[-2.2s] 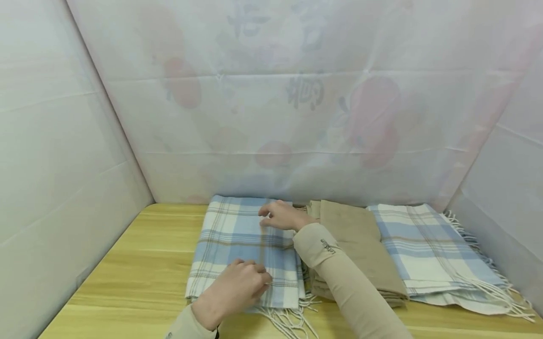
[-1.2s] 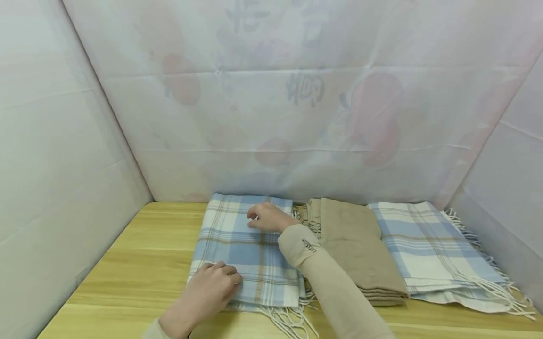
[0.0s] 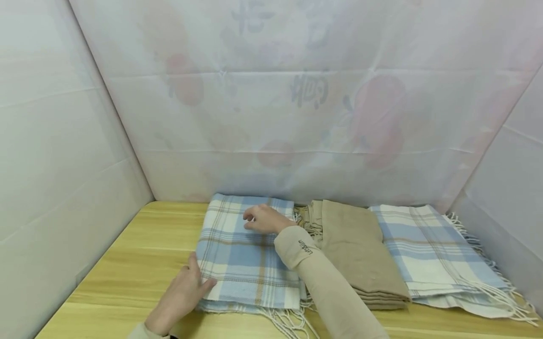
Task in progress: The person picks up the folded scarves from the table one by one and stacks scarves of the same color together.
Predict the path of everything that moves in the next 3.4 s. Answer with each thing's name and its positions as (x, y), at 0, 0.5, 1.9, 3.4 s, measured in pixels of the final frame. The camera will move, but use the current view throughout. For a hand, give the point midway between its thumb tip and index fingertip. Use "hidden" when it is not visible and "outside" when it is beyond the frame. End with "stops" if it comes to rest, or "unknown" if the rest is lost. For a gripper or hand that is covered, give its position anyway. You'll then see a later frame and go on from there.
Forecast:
left hand: (210, 268) (217, 268) (226, 275) (216, 256)
right hand: (250, 224) (244, 224) (232, 221) (265, 182)

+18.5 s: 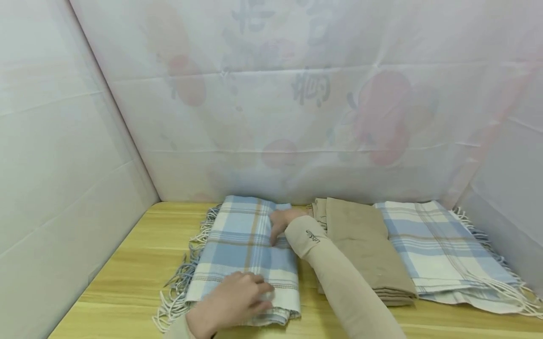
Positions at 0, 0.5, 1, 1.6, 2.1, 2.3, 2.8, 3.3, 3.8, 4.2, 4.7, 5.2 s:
left hand: (279, 304) (242, 283) (243, 282) (248, 287) (244, 283) (242, 281) (241, 281) (242, 281) (257, 266) (266, 259) (280, 256) (295, 254)

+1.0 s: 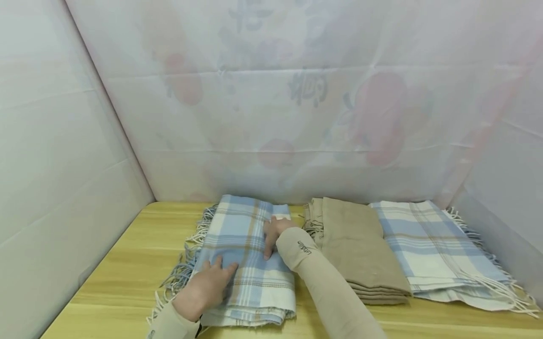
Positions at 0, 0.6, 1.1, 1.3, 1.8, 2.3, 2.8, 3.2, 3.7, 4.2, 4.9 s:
left hand: (240, 282) (245, 287) (240, 282) (238, 281) (238, 281) (239, 281) (254, 265) (263, 258) (277, 256) (292, 253) (313, 254)

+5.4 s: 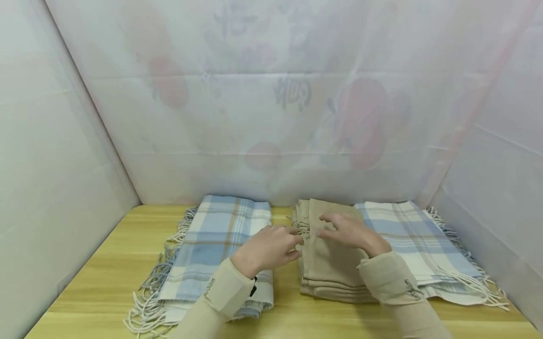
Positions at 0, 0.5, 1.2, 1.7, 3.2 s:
left hand: (308, 252) (324, 256) (345, 259) (353, 259) (367, 246)
right hand: (327, 227) (342, 231) (356, 239) (364, 241) (387, 247)

